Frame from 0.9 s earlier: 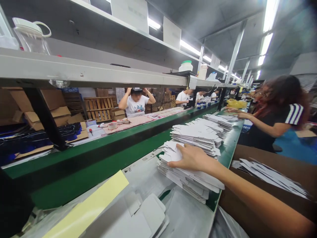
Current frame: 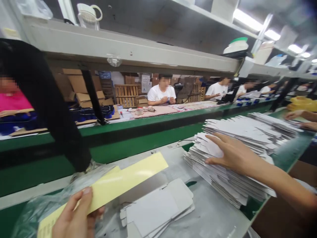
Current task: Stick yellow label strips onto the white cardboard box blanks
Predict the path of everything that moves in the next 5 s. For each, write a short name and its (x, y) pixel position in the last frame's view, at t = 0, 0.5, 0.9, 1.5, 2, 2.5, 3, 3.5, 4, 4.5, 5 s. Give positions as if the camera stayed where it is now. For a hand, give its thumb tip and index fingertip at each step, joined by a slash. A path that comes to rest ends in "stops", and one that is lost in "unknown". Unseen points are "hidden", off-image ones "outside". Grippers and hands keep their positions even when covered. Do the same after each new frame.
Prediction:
yellow backing strip, nearly empty: (126, 180) (146, 170) (146, 175) (143, 184) (145, 185) (146, 178) (141, 180) (138, 184) (104, 182) (140, 175) (108, 170)
white cardboard box blank: (233, 157) (212, 150) stops
left hand: (100, 187)/(94, 190) (112, 192)/(116, 186) (113, 193)/(120, 191) unknown
right hand: (203, 158)/(203, 138) (119, 185)/(111, 184) (118, 188)/(112, 193) (113, 193)/(110, 197) (112, 199)/(110, 202) (118, 186)/(110, 194) (122, 188)/(109, 182) (118, 192)/(108, 195) (120, 178)/(116, 183) (112, 189)/(107, 194) (131, 170)/(132, 177)

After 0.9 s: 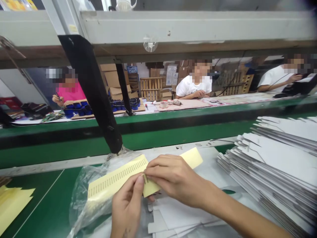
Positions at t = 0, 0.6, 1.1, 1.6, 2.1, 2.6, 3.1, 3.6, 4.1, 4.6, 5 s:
yellow backing strip, nearly empty: (176, 169) (174, 178) (176, 179) (177, 172) (170, 172) (168, 176) (136, 166) (170, 167) (138, 155) (148, 160) (150, 162)
right hand: (149, 174)/(143, 178) (144, 178)/(141, 181) (144, 183)/(142, 185) (149, 173)/(141, 178) (152, 175)/(140, 167) (148, 178)/(139, 179) (153, 166)/(149, 170) (143, 174)/(139, 178) (161, 161)/(163, 168) (159, 177)/(161, 183) (160, 179)/(161, 184)

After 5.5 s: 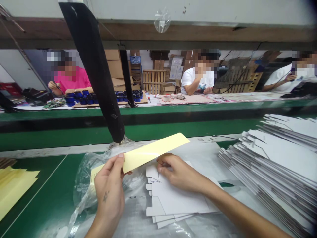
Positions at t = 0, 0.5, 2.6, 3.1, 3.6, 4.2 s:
yellow backing strip, nearly empty: (155, 152) (155, 152) (177, 150) (143, 143) (150, 148) (152, 149)
left hand: (129, 154)/(125, 155) (128, 153)/(125, 156) (149, 162)/(145, 160) (118, 153)/(118, 154) (120, 153)/(119, 155) (123, 154)/(122, 155)
right hand: (161, 169)/(160, 173) (159, 172)/(157, 175) (147, 157)/(144, 162) (163, 161)/(163, 168) (164, 172)/(161, 175) (165, 173)/(162, 178)

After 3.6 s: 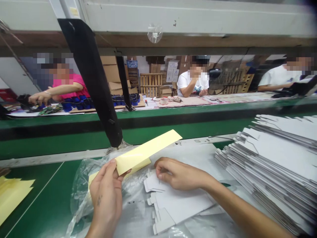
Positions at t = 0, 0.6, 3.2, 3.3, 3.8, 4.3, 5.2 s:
yellow backing strip, nearly empty: (148, 151) (150, 153) (181, 158) (174, 156) (183, 167) (142, 150) (148, 152)
left hand: (118, 159)/(117, 160) (121, 159)/(120, 160) (146, 168)/(143, 163) (143, 168)/(143, 162) (142, 166)/(142, 169) (112, 156)/(112, 156) (120, 156)/(117, 156)
right hand: (162, 175)/(159, 179) (163, 176)/(160, 181) (151, 167)/(144, 159) (144, 163)/(138, 164) (148, 171)/(141, 176) (156, 174)/(156, 180) (155, 178)/(155, 187)

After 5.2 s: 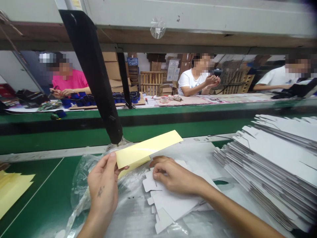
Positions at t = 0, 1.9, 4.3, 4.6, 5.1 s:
yellow backing strip, nearly empty: (148, 149) (153, 152) outside outside hidden
white cardboard box blank: (177, 196) (304, 163) hidden (300, 138) (300, 138)
left hand: (121, 152)/(117, 152) (117, 152)/(117, 155) outside outside unknown
right hand: (155, 174)/(155, 183) (247, 153)/(245, 139) (165, 193)/(159, 182) (173, 181)/(164, 176) (185, 166)/(178, 172)

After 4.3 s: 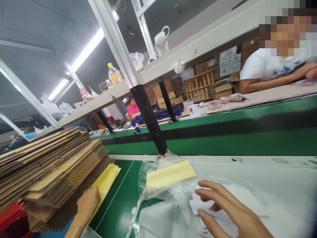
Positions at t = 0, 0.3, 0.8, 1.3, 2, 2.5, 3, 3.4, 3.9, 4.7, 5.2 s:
yellow backing strip, nearly empty: (103, 185) (111, 179) hidden hidden (126, 172) stops
yellow strip full of printed labels: (170, 175) (170, 175) (170, 175) (170, 175) (167, 170) (202, 180) (193, 177) (187, 182) (186, 180) (179, 174) (170, 183)
left hand: (102, 190)/(99, 191) (104, 179)/(107, 174) unknown
right hand: (203, 207)/(196, 194) (210, 197)/(201, 190) (221, 185)/(213, 189) (225, 175)/(221, 180) (215, 188)/(210, 193) (219, 181)/(209, 172) (215, 181)/(212, 164) (207, 181)/(208, 167) (206, 187)/(200, 166) (210, 185)/(204, 185) (204, 193)/(199, 186)

